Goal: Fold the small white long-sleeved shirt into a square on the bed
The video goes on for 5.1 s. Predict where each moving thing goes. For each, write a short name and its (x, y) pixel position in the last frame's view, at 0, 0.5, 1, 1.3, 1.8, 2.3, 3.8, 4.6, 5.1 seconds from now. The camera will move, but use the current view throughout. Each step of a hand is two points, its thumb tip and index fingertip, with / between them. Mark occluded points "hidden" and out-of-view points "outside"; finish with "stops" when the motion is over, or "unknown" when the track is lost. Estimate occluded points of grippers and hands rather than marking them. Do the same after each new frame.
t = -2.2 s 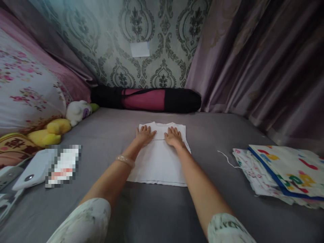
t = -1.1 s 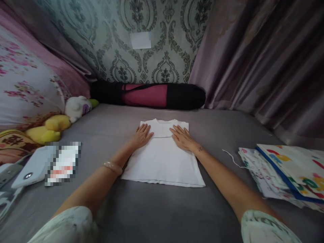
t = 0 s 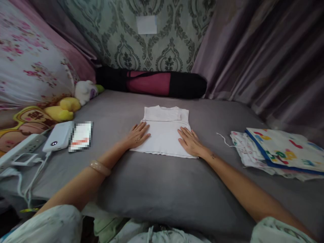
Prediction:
small white long-sleeved shirt: (165, 131) (165, 131) (165, 131) (166, 131) (166, 125) (167, 119) (169, 116) stops
left hand: (149, 135)/(149, 126) (139, 152)/(144, 148) unknown
right hand: (180, 140)/(178, 131) (193, 159)/(186, 152) (197, 159)/(188, 157) (194, 158)/(188, 155) (197, 137)/(193, 137) (192, 116)/(191, 115) (184, 108)/(184, 107) (169, 115)/(170, 110) (179, 116)/(182, 112)

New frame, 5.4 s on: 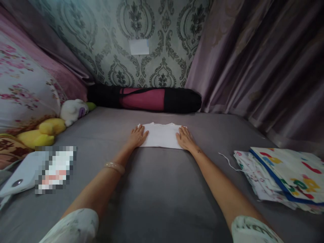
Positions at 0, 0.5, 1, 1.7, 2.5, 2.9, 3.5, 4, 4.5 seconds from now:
left hand: (147, 132)/(144, 127) (149, 131)/(145, 127) (150, 130)/(146, 126) (155, 133)/(152, 128) (155, 135)/(153, 130) (145, 137)/(144, 131) (141, 136)/(141, 131) (137, 135)/(139, 132) (132, 131)/(135, 129)
right hand: (177, 134)/(180, 129) (173, 132)/(177, 127) (172, 131)/(176, 126) (168, 133)/(171, 127) (162, 133)/(164, 127) (153, 131)/(157, 126) (150, 131)/(153, 125) (146, 132)/(149, 126) (135, 131)/(138, 125)

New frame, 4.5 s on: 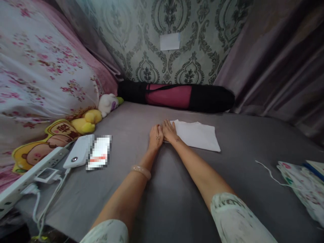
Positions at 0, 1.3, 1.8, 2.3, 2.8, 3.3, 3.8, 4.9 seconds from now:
left hand: (159, 127)/(161, 126) (171, 134)/(170, 129) (176, 137)/(175, 130) (175, 138)/(174, 131) (175, 138)/(174, 131) (175, 138)/(173, 131) (175, 137)/(173, 131) (176, 134)/(173, 132)
right hand: (161, 127)/(163, 122) (173, 124)/(174, 121) (186, 128)/(189, 124) (190, 127)/(193, 122) (192, 129)/(196, 125) (203, 132)/(207, 127) (195, 134)/(197, 127) (183, 132)/(183, 126)

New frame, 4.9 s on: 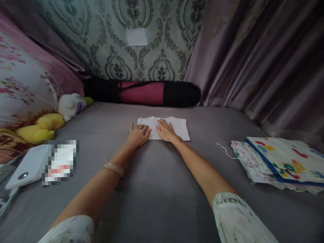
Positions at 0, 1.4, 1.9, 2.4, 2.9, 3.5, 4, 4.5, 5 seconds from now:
small white long-sleeved shirt: (163, 128) (162, 129) (162, 128) (163, 127) (167, 157) (165, 136) (163, 144) stops
left hand: (150, 130)/(149, 128) (147, 121)/(148, 120) (146, 120)/(146, 119) (144, 119)/(142, 120) (133, 132)/(133, 134) (134, 131)/(141, 129) (126, 156)/(141, 150) (158, 137)/(161, 132) (160, 137)/(158, 130)
right hand: (157, 126)/(158, 121) (178, 123)/(176, 120) (178, 121)/(179, 119) (187, 121)/(187, 118) (204, 137)/(198, 136) (195, 136)/(188, 134) (198, 155)/(186, 152) (164, 137)/(163, 130) (161, 138)/(160, 131)

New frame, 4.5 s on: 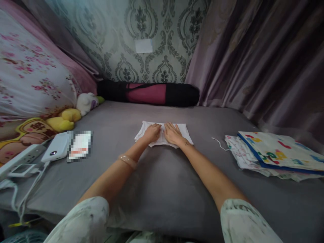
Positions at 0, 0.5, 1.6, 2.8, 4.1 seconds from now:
left hand: (159, 130)/(162, 127) (161, 131)/(160, 125) (152, 128)/(149, 124) (142, 133)/(142, 126) (139, 130)/(140, 127)
right hand: (164, 130)/(164, 125) (163, 132)/(161, 126) (176, 129)/(178, 124) (166, 131)/(168, 126) (146, 129)/(149, 123)

